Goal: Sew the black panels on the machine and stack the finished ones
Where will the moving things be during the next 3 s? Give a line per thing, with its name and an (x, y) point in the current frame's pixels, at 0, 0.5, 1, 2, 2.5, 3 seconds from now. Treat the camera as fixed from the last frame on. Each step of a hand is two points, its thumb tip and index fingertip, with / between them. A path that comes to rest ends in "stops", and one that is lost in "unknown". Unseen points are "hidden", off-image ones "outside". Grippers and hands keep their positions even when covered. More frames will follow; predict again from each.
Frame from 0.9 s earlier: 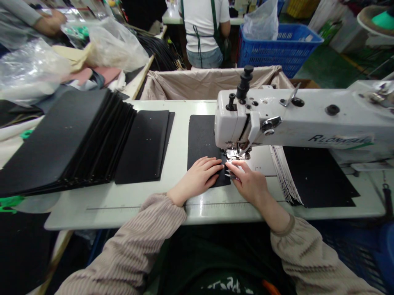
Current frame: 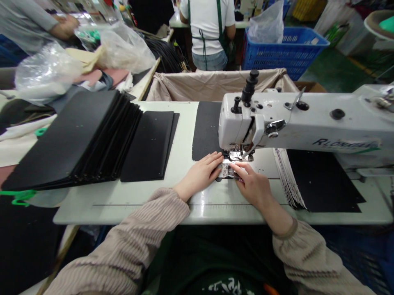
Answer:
black rectangular panel: (208, 130) (209, 129) (209, 129) (209, 131) (178, 201) (216, 201)
small metal thread snips: (233, 175) (234, 176) (235, 177) (236, 178) (270, 229) (295, 235)
left hand: (221, 170)/(225, 159) (221, 170)/(226, 157) (219, 169)/(225, 158) (217, 159)/(217, 147) (173, 226)/(179, 217) (258, 231)/(255, 216)
right hand: (239, 178)/(231, 165) (239, 178)/(232, 165) (239, 178)/(232, 165) (238, 177)/(233, 167) (266, 227)/(257, 216) (290, 235)/(285, 229)

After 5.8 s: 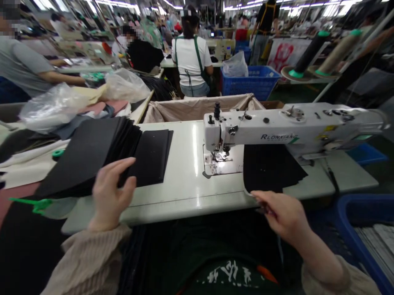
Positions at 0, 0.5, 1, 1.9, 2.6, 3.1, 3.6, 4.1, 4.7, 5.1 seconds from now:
black rectangular panel: (265, 168) (196, 220) (203, 196) (206, 198) (206, 198) (205, 198) (205, 193) (204, 182) (202, 167) (201, 158)
small metal thread snips: (263, 208) (214, 177) (221, 173) stops
left hand: (137, 175)/(133, 160) (205, 195)/(210, 182) (212, 176)/(214, 164) (213, 175)/(215, 164) (213, 176)/(215, 163) (213, 175)/(215, 164) (211, 174)/(215, 166) stops
right hand: (266, 205)/(252, 194) (215, 179)/(207, 171) (224, 175)/(219, 166) stops

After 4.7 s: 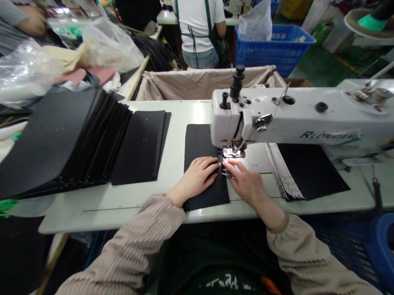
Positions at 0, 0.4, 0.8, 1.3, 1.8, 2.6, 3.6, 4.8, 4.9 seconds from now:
black rectangular panel: (206, 163) (205, 152) (203, 142) (201, 133) (200, 127) (201, 127) (176, 212) (211, 202) (211, 202)
small metal thread snips: (227, 173) (226, 173) (227, 172) (228, 173) (229, 175) (231, 173) (238, 170) (264, 215) (264, 215)
left hand: (216, 175)/(222, 166) (215, 174)/(222, 166) (215, 173)/(221, 164) (215, 171)/(220, 161) (217, 168)/(219, 155) (215, 165)/(216, 151) (180, 235)/(182, 233) (259, 219)/(257, 220) (260, 220)/(258, 221)
right hand: (230, 175)/(224, 163) (231, 175)/(224, 163) (231, 176)/(224, 163) (232, 176)/(225, 162) (234, 176)/(227, 163) (233, 175)/(227, 163) (238, 175)/(233, 164) (266, 222)/(266, 222) (266, 220)/(266, 223)

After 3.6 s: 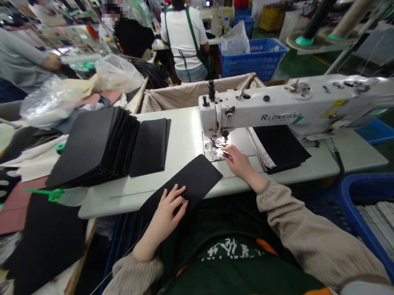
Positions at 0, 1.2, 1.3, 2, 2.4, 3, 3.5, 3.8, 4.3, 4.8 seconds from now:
black rectangular panel: (181, 190) (206, 178) (206, 178) (205, 177) (206, 177) (206, 178) (205, 178) (206, 178) (206, 178) (200, 178)
small metal thread snips: (226, 154) (250, 186) (250, 186) (253, 187) (256, 187) (254, 186) (253, 188) (252, 187) (258, 184) (244, 185)
left hand: (186, 205)/(187, 206) (245, 187)/(244, 189) (245, 188)/(245, 189) (242, 185)/(244, 182) (243, 184)/(245, 181) (243, 184)/(245, 181) (247, 183)/(247, 184) (246, 182)/(246, 183) (241, 188)/(239, 192) (168, 206)/(175, 197)
right hand: (226, 157)/(222, 150) (251, 190)/(253, 192) (252, 189)/(253, 192) (253, 191)/(255, 192) (254, 190)/(255, 192) (252, 190)/(253, 191) (255, 192)/(256, 195) (253, 191)/(254, 193) (257, 187)/(258, 189) (243, 185)/(236, 179)

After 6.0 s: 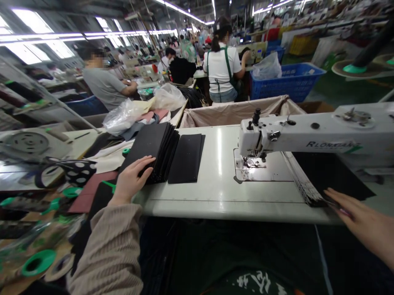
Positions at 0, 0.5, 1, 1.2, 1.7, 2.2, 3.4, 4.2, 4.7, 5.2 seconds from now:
black rectangular panel: (329, 173) (288, 187) (228, 217) (229, 208) (236, 200) (237, 200) (234, 182) (233, 164) (231, 154) (229, 147)
small metal thread snips: hidden (276, 243) (245, 175) (248, 177) (249, 177) stops
left hand: (154, 167)/(156, 158) (188, 173)/(188, 159) (231, 193)/(237, 182) (236, 186)/(239, 176) (245, 182)/(247, 170) (245, 182)/(248, 170) (244, 181)/(247, 171) (243, 180)/(247, 172) (241, 178)/(246, 171) (241, 175)/(245, 168)

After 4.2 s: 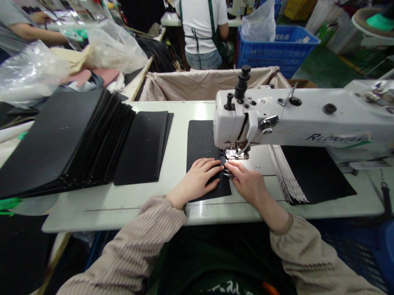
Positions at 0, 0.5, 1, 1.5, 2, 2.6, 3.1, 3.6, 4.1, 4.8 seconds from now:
black rectangular panel: (207, 157) (206, 144) (204, 134) (203, 128) (204, 128) (203, 128) (190, 176) (204, 202) (208, 205) (209, 202)
small metal thread snips: (229, 173) (228, 173) (229, 174) (230, 175) (230, 175) (230, 174) (230, 173) (278, 202) (273, 226) (274, 218)
left hand: (219, 180)/(225, 169) (217, 176)/(224, 168) (217, 173)/(223, 163) (219, 169)/(222, 157) (216, 167)/(222, 157) (212, 160)/(215, 148) (197, 189)/(195, 178) (192, 216)/(196, 214) (257, 218)/(254, 219) (204, 234)/(211, 214)
right hand: (234, 177)/(226, 164) (234, 177)/(226, 164) (235, 177)/(226, 164) (236, 177)/(226, 164) (236, 177)/(226, 164) (235, 176)/(228, 164) (236, 176)/(229, 166) (277, 201)/(269, 190) (273, 232)/(271, 228) (264, 221)/(267, 211)

